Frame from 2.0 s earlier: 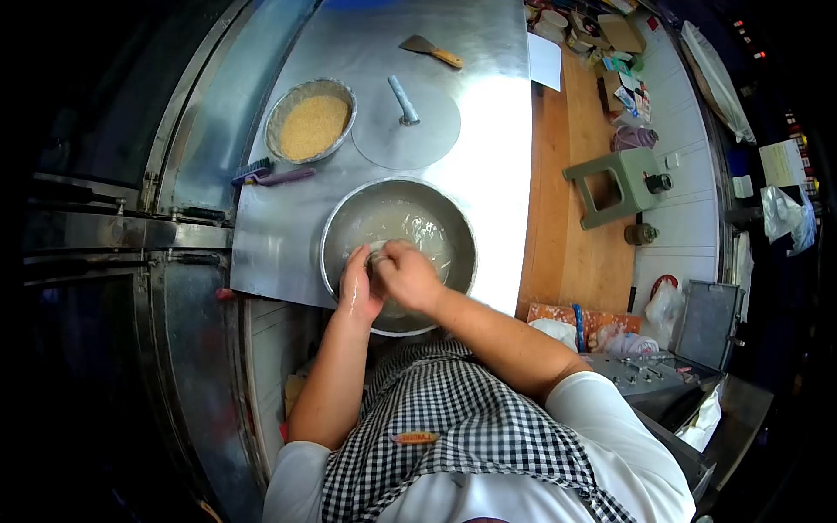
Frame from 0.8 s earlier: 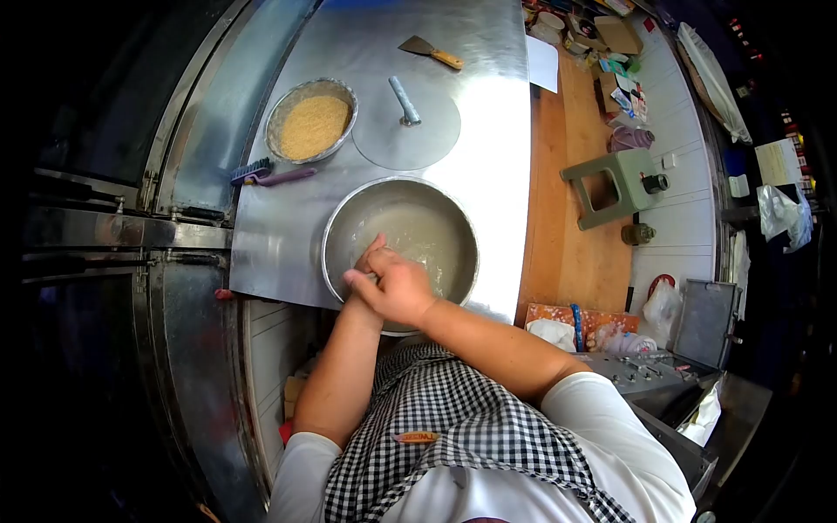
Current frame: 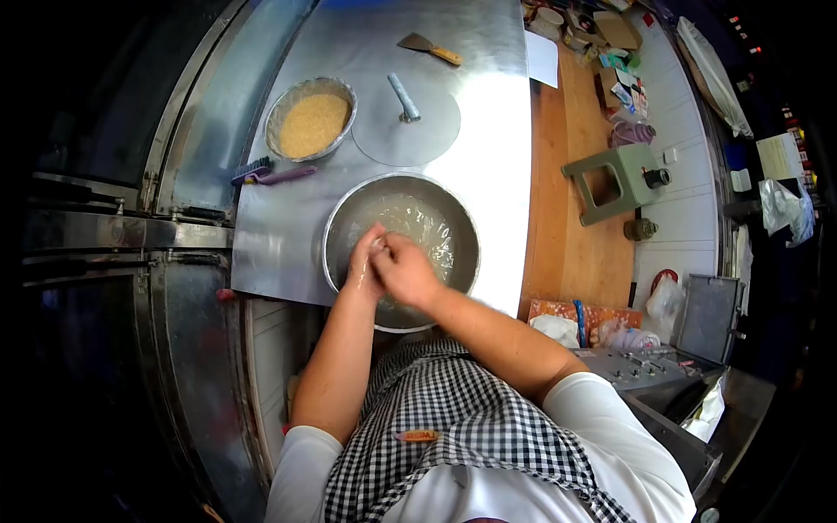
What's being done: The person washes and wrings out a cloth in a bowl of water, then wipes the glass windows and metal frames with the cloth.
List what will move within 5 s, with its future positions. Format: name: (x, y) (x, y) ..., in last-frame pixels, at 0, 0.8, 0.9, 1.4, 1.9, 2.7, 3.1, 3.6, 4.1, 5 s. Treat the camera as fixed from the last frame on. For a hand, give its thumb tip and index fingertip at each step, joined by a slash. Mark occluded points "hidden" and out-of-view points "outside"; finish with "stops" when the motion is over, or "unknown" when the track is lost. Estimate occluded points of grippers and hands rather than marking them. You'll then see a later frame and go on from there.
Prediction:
white cloth: (378, 245) (396, 249) (400, 246) (363, 284) (382, 252) (398, 257) (391, 251) (389, 261) (396, 248) (400, 250)
left hand: (378, 227)/(392, 228) (378, 217)/(376, 219) (373, 227)/(357, 219) (371, 247)/(394, 238) (368, 234)/(371, 230) (383, 224)/(398, 227) (375, 233)/(360, 226) (374, 239)/(396, 239) (381, 239)/(388, 234) (376, 225)/(393, 225)
right hand: (377, 250)/(380, 250) (416, 237)/(422, 232) (424, 233)/(432, 221) (359, 272)/(371, 264) (412, 234)/(420, 224) (409, 229)/(416, 225) (411, 250)/(417, 239) (374, 260)/(385, 261) (413, 222)/(420, 211) (416, 215)/(423, 220)

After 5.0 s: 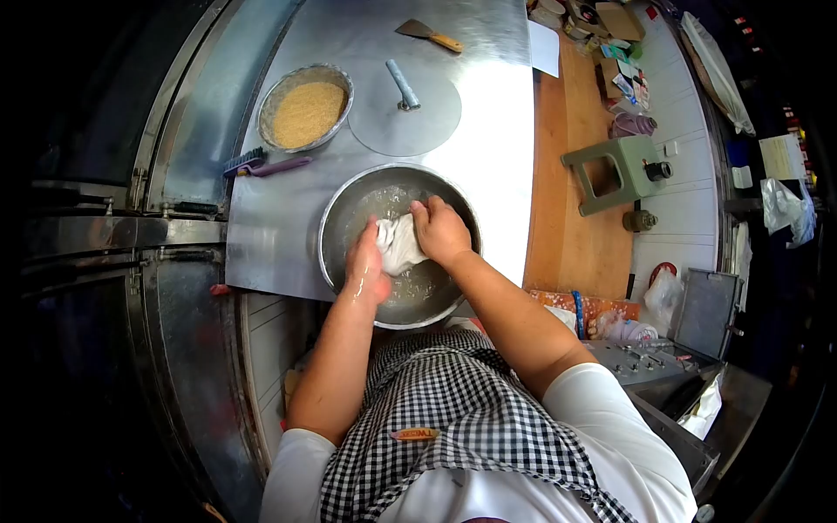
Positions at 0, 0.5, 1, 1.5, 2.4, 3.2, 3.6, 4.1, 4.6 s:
white cloth: (399, 243) (376, 239) (394, 244) (382, 239) (403, 242) (378, 256) (387, 240) stops
left hand: (373, 218)/(392, 217) (362, 225)/(386, 219) (368, 217)/(387, 216) (362, 231)/(387, 220) (366, 223)/(353, 214) (376, 237)/(399, 228) (365, 231)/(371, 228) (365, 233)/(392, 230) (367, 235)/(372, 233)
right hand: (416, 207)/(422, 212) (343, 268)/(363, 268) (409, 207)/(419, 216) (349, 269)/(366, 273) (423, 224)/(435, 217) (365, 259)/(379, 258) (411, 223)/(420, 215) (356, 261)/(368, 259) (403, 234)/(410, 233)

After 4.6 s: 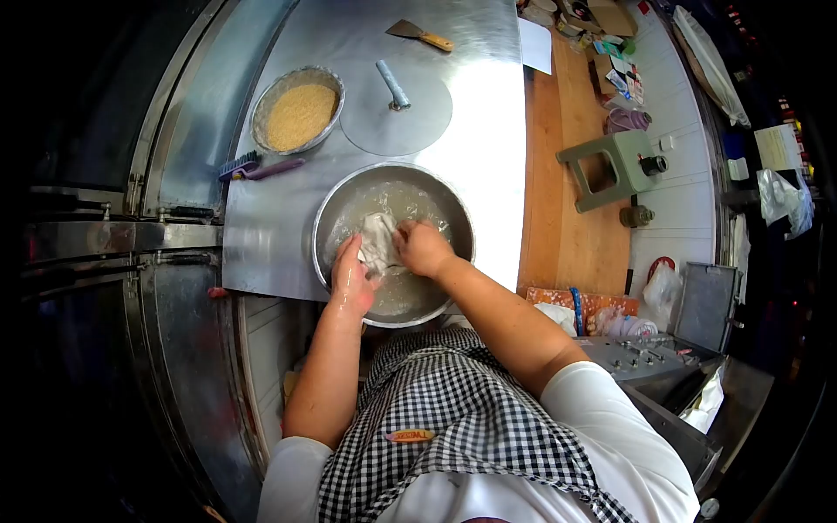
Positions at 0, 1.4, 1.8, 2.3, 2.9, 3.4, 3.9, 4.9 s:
white cloth: (378, 245) (392, 268) (376, 240) (394, 266) (388, 250) (383, 238) (377, 255) (374, 223)
left hand: (360, 235)/(365, 233) (383, 228)/(407, 222) (359, 231)/(373, 229) (381, 223)/(407, 218) (345, 240)/(370, 226) (363, 224)/(373, 221) (366, 226)/(385, 228) (340, 220)/(377, 214)
right hand: (396, 232)/(403, 232) (391, 222)/(400, 233) (392, 242)/(392, 232) (391, 219)/(397, 228) (336, 271)/(348, 265) (409, 215)/(418, 213) (347, 276)/(357, 271) (381, 217)/(374, 206)

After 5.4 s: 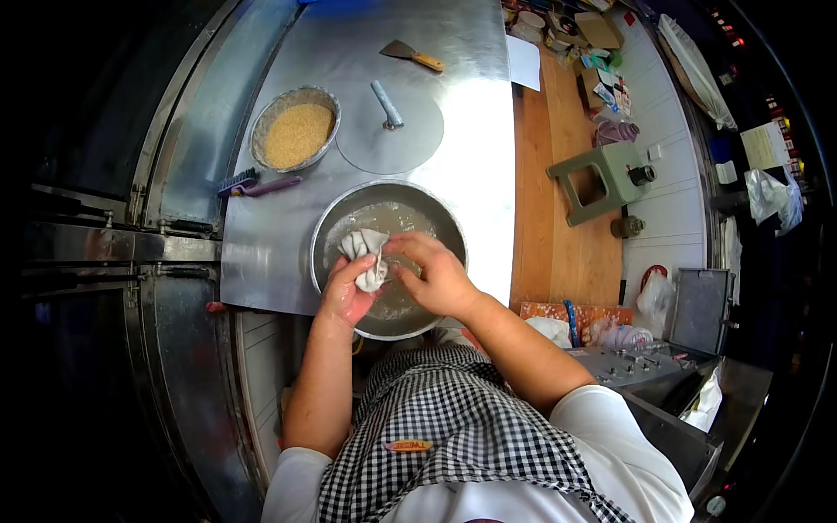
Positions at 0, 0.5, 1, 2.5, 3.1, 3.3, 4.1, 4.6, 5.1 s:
white cloth: (366, 258) (390, 268) (392, 282) (395, 281) (398, 285) (394, 286) (379, 288) (379, 283) (401, 272)
left hand: (367, 255)/(373, 240) (397, 278)/(402, 244) (403, 300)/(407, 283) (387, 286)/(386, 275) (389, 293)/(390, 286) (385, 283)/(383, 280) (386, 311)/(373, 274) (341, 274)/(347, 271) (363, 300)/(359, 257)
right hand: (402, 272)/(390, 244) (410, 259)/(392, 236) (408, 285)/(390, 260) (392, 298)/(396, 280) (397, 293)/(403, 284) (392, 311)/(395, 310) (384, 288)/(384, 271) (413, 241)/(401, 241) (448, 211)/(423, 207)

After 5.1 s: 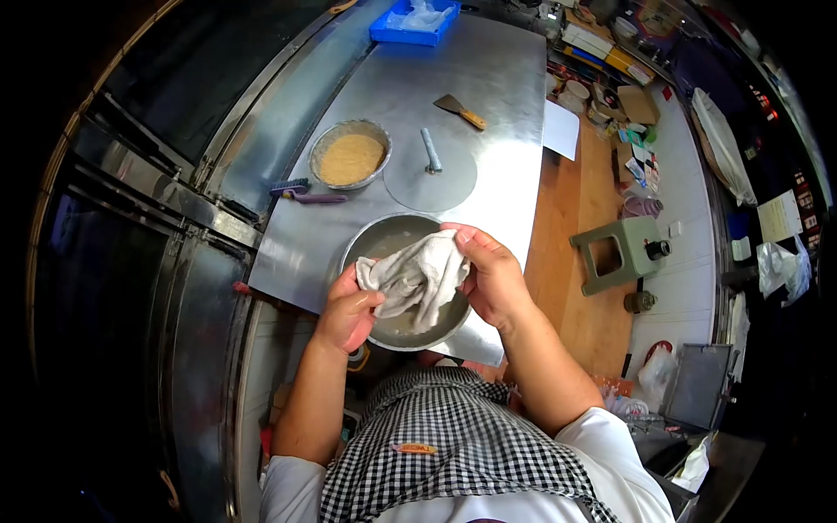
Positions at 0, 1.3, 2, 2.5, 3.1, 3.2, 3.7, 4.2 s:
white cloth: (416, 276) (274, 442) (279, 445) (240, 402) (190, 319) (212, 297) (239, 273) (238, 276)
left hand: (381, 293)/(385, 260) (225, 420)/(233, 411) (253, 446)/(253, 438) (295, 476)/(301, 477) (286, 505)/(290, 506) (300, 513)/(305, 514) (309, 510)/(314, 511) (305, 516)/(309, 518)
right hand: (460, 235)/(442, 229) (285, 410)/(266, 424) (270, 420)/(263, 436) (239, 400)/(230, 388) (181, 337)/(179, 316) (195, 302)/(201, 291) (226, 277)/(230, 275) (230, 277)/(235, 275)

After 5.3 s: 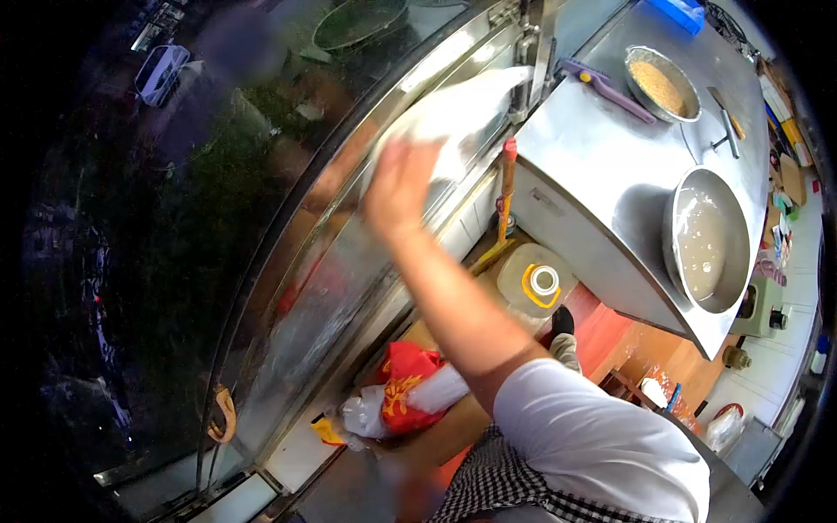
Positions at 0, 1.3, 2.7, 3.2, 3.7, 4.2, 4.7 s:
white cloth: (438, 122) (417, 250) (433, 398) (338, 326) (331, 320) (367, 240) (364, 198)
left hand: (399, 472)/(408, 474) (400, 478)/(411, 474) (416, 385)/(439, 360) (305, 316)/(330, 285) (302, 317)/(309, 302) (328, 258)/(328, 236) (341, 227)/(342, 206)
right hand: (381, 145)/(387, 142) (396, 239)/(399, 236) (473, 464)/(458, 445) (555, 362)/(549, 350) (594, 325)/(587, 315) (578, 329)/(572, 321) (582, 337)/(578, 329)

